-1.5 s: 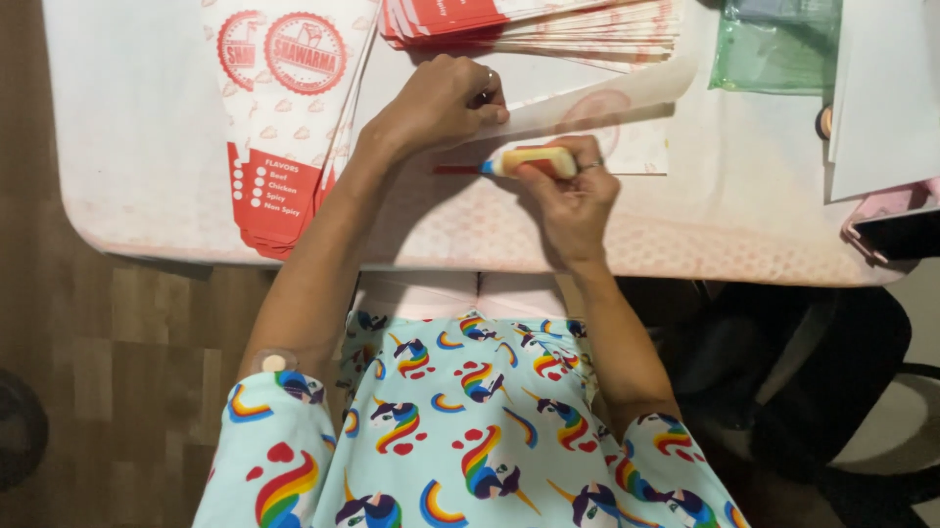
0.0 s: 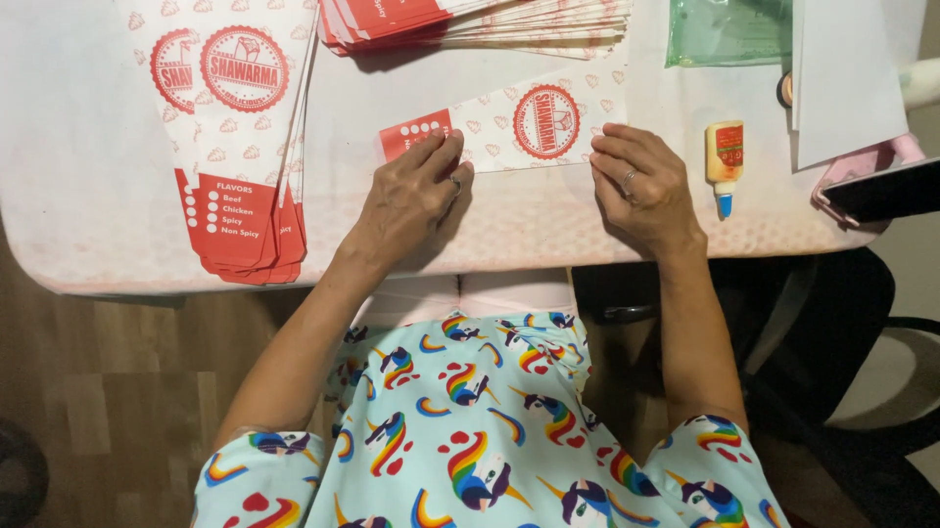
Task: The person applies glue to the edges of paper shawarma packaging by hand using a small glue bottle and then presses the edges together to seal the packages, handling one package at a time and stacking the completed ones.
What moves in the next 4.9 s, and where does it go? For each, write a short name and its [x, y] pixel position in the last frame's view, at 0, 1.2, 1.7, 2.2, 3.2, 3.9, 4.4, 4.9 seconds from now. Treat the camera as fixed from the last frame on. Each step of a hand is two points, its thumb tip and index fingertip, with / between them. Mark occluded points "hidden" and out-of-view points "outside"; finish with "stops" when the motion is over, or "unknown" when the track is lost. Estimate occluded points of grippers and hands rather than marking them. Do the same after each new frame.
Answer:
small glue bottle with blue tip: [724, 161] [724, 161] [724, 161] [724, 161] [723, 163] [662, 148] [687, 145] [481, 180]
red and white shawarma paper package: [510, 128] [499, 133] [509, 130] [485, 220] [239, 117] stops
red and white shawarma paper package: [444, 7] [444, 7] [444, 7] [444, 7] [518, 132] [524, 131] [523, 133] [516, 128]
left hand: [471, 174]/[468, 173] [472, 199]/[380, 126] [512, 256]/[496, 166] [395, 244]/[393, 205] [480, 181]/[469, 172] [461, 139]/[455, 133] [452, 125]/[448, 134] [455, 123]/[451, 129]
right hand: [591, 161]/[590, 161] [551, 171]/[576, 62] [600, 216]/[631, 143] [558, 19]/outside [703, 163]/[741, 139] [638, 147]/[671, 137] [673, 136]/[704, 135] [477, 183]/[492, 165]

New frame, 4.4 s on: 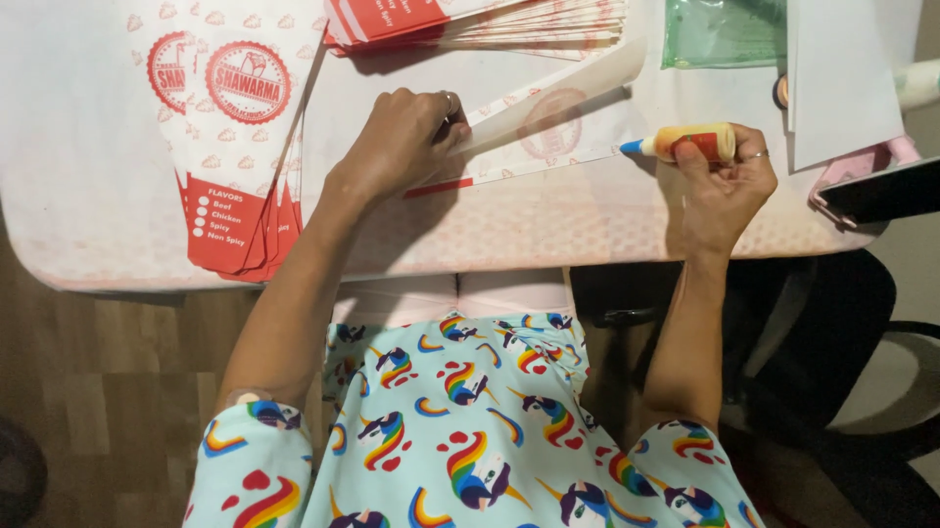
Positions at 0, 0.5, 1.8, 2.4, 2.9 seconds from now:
small glue bottle with blue tip: [687, 144] [482, 178] [717, 164] stops
red and white shawarma paper package: [524, 132] [514, 129] [511, 133] [508, 136] [488, 203]
left hand: [455, 125]/[450, 134] [457, 123]/[453, 129] [479, 230]/[480, 163] [437, 225]/[409, 175] [489, 265]/[496, 218]
right hand: [674, 136]/[705, 135] [478, 182]/[494, 164] [615, 185]/[640, 118] [567, 131]/[597, 58] [609, 70]/[641, 29]

